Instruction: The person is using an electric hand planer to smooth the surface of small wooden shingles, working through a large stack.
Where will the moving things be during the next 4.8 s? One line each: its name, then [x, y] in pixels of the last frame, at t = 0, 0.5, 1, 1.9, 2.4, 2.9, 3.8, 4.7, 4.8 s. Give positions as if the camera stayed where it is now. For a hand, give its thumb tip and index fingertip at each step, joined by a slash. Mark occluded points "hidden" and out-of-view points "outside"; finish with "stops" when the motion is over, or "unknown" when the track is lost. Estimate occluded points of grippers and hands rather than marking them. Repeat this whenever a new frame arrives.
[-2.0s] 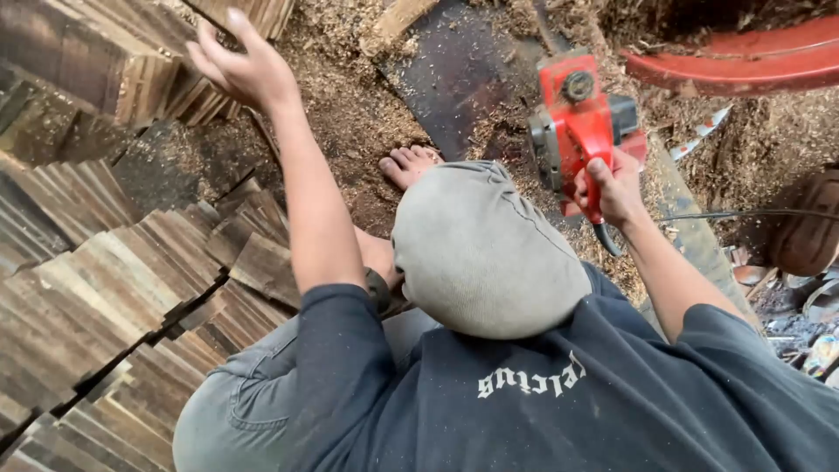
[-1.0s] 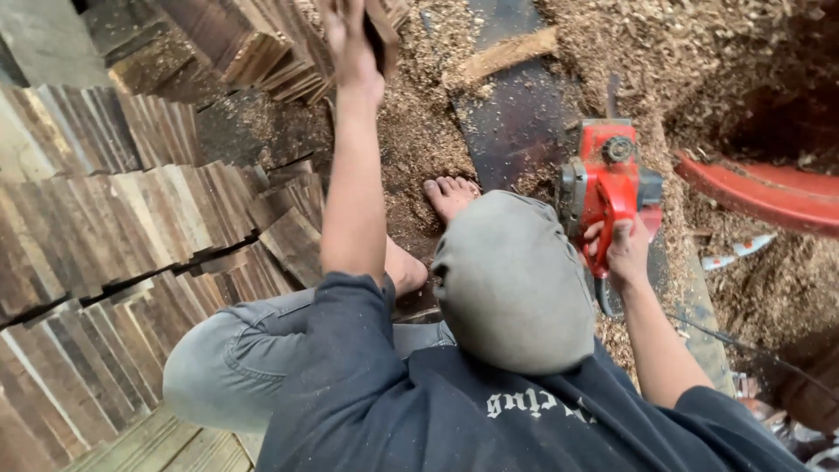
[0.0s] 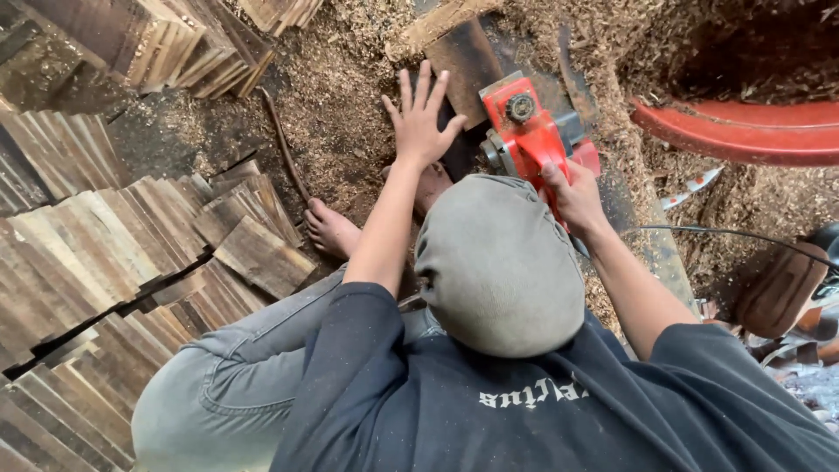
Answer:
red electric hand planer: [534, 138] [492, 58] [525, 128] [494, 85] [472, 100] [484, 66] [593, 155] [497, 66] [496, 59]
small wooden shingle: [465, 68] [465, 68] [465, 68] hidden hidden hidden [490, 56] [459, 63] [459, 63]
left hand: [468, 119]/[447, 72] [453, 111]/[443, 88] [445, 94]/[435, 75] [417, 90]/[420, 65] [401, 97]/[395, 61] [443, 130]/[425, 93] [462, 63]/[452, 46] [450, 110]/[440, 88] [453, 111]/[444, 89]
right hand: [550, 161]/[551, 186] [494, 16]/[497, 66] [529, 138]/[532, 176] [496, 88]/[503, 130] [472, 99]/[482, 134] [493, 51]/[491, 56] [603, 172]/[586, 190] [499, 57]/[503, 95] [494, 28]/[497, 67]

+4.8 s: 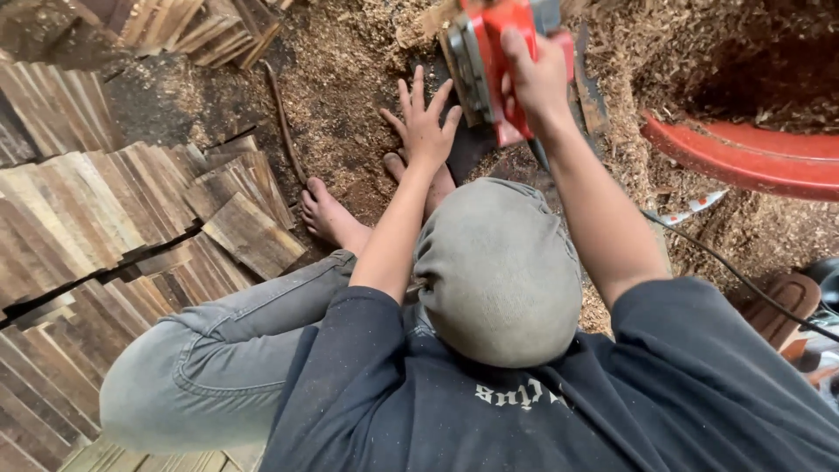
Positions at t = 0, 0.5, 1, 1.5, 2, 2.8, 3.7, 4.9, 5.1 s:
red electric hand planer: [505, 59] [514, 132] [465, 62] [522, 123] [508, 67] [503, 131] [529, 121] [508, 138] [497, 117]
left hand: [458, 107]/[451, 83] [427, 68]/[444, 44] [406, 98]/[403, 72] [459, 95]/[424, 58] [467, 115]/[431, 71] [422, 71]/[450, 33] [455, 76]/[445, 38] [417, 79]/[454, 31] [414, 79]/[442, 29]
right hand: [506, 27]/[506, 67] [517, 150]/[520, 177] [463, 41]/[463, 80] [527, 136]/[528, 169] [511, 39]/[509, 80] [505, 156]/[516, 179] [533, 133]/[533, 164] [513, 151]/[519, 176] [499, 127]/[508, 156]

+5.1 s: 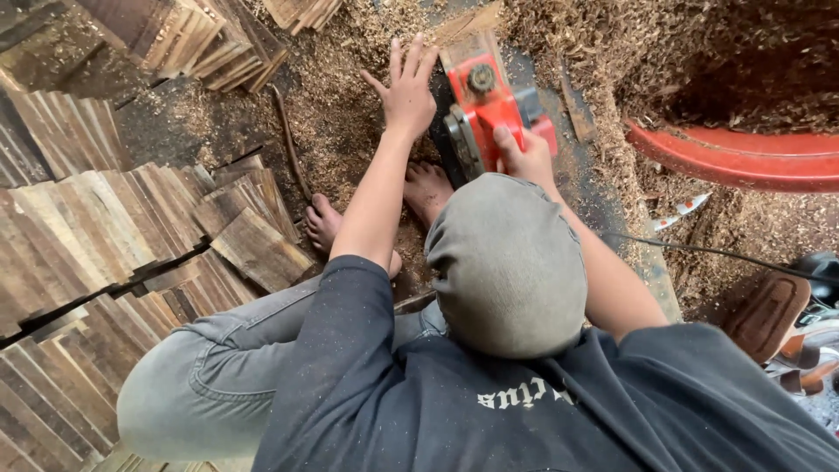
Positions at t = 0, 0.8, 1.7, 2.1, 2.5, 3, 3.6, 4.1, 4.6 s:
red electric hand planer: [494, 121] [536, 102] [589, 151] [593, 157] [590, 163] [594, 166] [575, 177] [569, 173] [569, 167]
small wooden shingle: [469, 59] [469, 59] [492, 54] [448, 45] [246, 67] [198, 191] [163, 283] [221, 240] [222, 228]
left hand: [413, 93]/[437, 48] [468, 133]/[450, 90] [471, 70]/[465, 52] [441, 64]/[425, 54] [277, 95]/[267, 75] [200, 192]/[195, 199] [234, 223]/[206, 227] [287, 241]/[206, 247] [278, 221]/[190, 219]
right hand: [497, 129]/[506, 158] [547, 98]/[530, 99] [593, 160]/[580, 180] [598, 165]/[586, 179] [597, 163]/[586, 174] [600, 169]/[590, 180] [593, 182]/[579, 198] [585, 181]/[572, 186] [588, 177]/[574, 187]

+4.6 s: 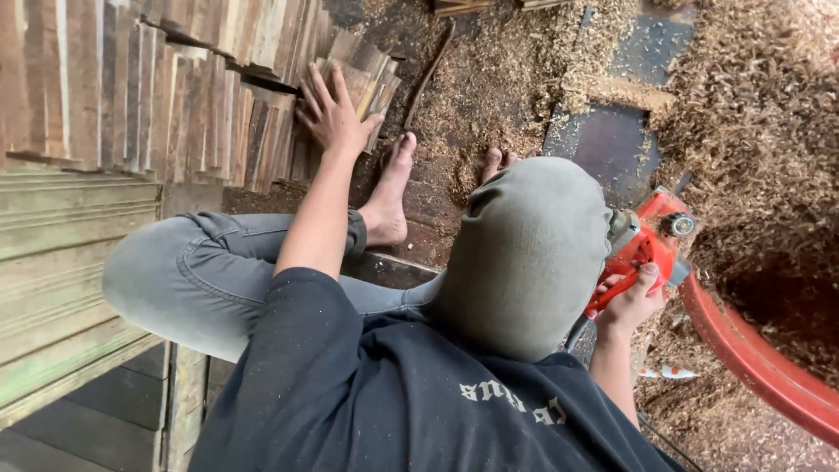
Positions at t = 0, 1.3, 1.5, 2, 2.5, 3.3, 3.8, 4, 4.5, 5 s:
red electric hand planer: [646, 249] [665, 245] [670, 251] [675, 247] [642, 226] [688, 133] [638, 158] [658, 110] [641, 205] [679, 115]
small wooden shingle: [351, 85] hidden hidden [349, 103] stops
small wooden shingle: hidden outside outside [673, 151] [655, 127] stops
left hand: [386, 119]/[332, 60] outside [603, 35]/outside [588, 196]/[629, 142] [582, 186]/[604, 117] [564, 156]/[573, 127] [556, 147]/[566, 117] [555, 148]/[564, 120] [560, 151]/[564, 119] [562, 151]/[564, 120]
right hand: [656, 266]/[636, 268] [650, 271]/[635, 280] [658, 271]/[641, 275] [680, 270]/[652, 260] [628, 248]/[615, 265] [711, 107]/[677, 133] [636, 161]/[616, 184] [683, 78]/[650, 108] [636, 224]/[621, 253] [713, 82]/[687, 106]

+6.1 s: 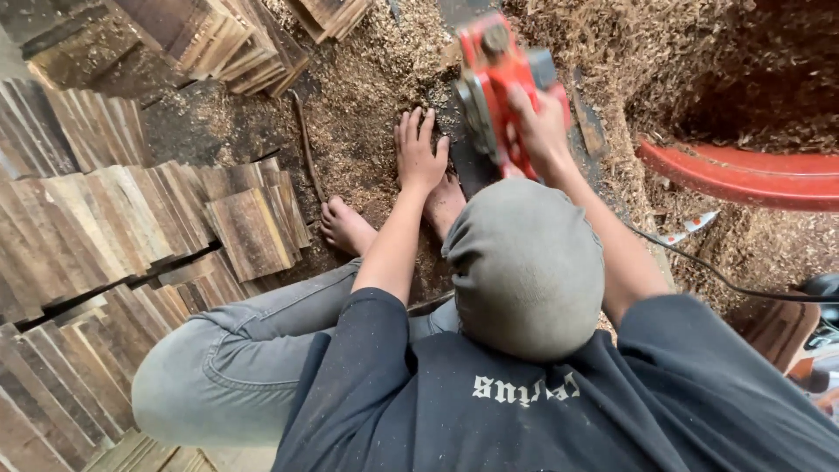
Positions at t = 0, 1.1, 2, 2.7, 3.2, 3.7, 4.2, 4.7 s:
red electric hand planer: [509, 94] [514, 149] [576, 137] [597, 173] [616, 159] [594, 167] [593, 166] [604, 178]
small wooden shingle: [492, 88] [492, 88] [492, 88] [510, 62] [504, 112] stops
thin curved brown stick: [307, 147] [307, 147] [307, 147] [307, 147] [307, 147] [307, 147] [394, 92] [687, 159]
left hand: [447, 138]/[432, 110] [442, 137]/[430, 111] [497, 159]/[484, 108] [489, 77]/[486, 65] [466, 134]/[457, 108] [393, 143]/[366, 132] [397, 116]/[394, 95] [558, 160]/[559, 137]
right hand: [509, 87]/[508, 121] [521, 170]/[526, 188] [587, 154]/[572, 161] [620, 201]/[587, 197] [540, 197]/[578, 176] [522, 200]/[554, 182] [573, 192]/[588, 167] [690, 158]/[688, 155]

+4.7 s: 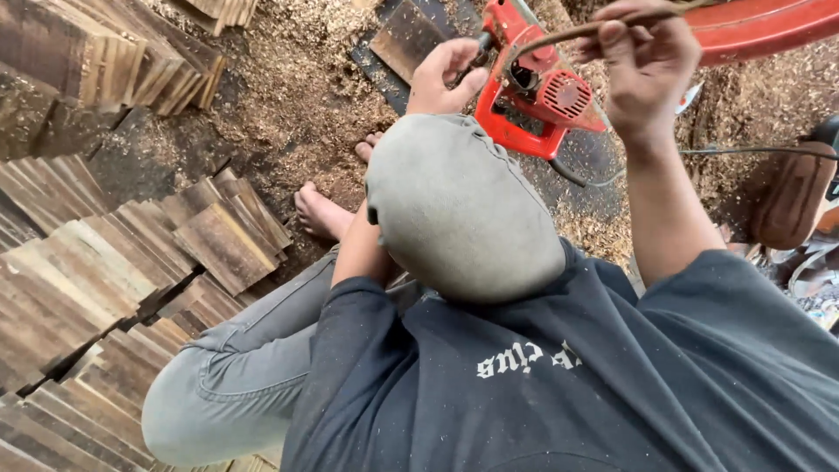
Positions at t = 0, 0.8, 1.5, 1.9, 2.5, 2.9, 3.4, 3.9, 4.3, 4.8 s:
red electric hand planer: [535, 81] [529, 78] [536, 78] [533, 78] [537, 78] [534, 72] [551, 50] [566, 43] [563, 48] [500, 71]
thin curved brown stick: [596, 26] [535, 92] [565, 39] [536, 51] [524, 16] [380, 79] [248, 137] stops
left hand: [484, 78]/[480, 52] [485, 101]/[474, 67] [483, 95]/[464, 50] [485, 91]/[462, 42] [483, 76]/[457, 19] [301, 94]/[288, 87] [418, 91]/[376, 50] [446, 99]/[399, 39] [436, 96]/[395, 41] [429, 83]/[385, 30]
right hand: [602, 25]/[599, 22] [533, 103]/[532, 106] [558, 40]/[559, 41] [530, 55]/[535, 64] [521, 2]/[526, 11] [492, 127]/[500, 104] [487, 108]/[519, 104] [510, 94]/[535, 100] [507, 92]/[534, 89] [509, 85]/[516, 118]

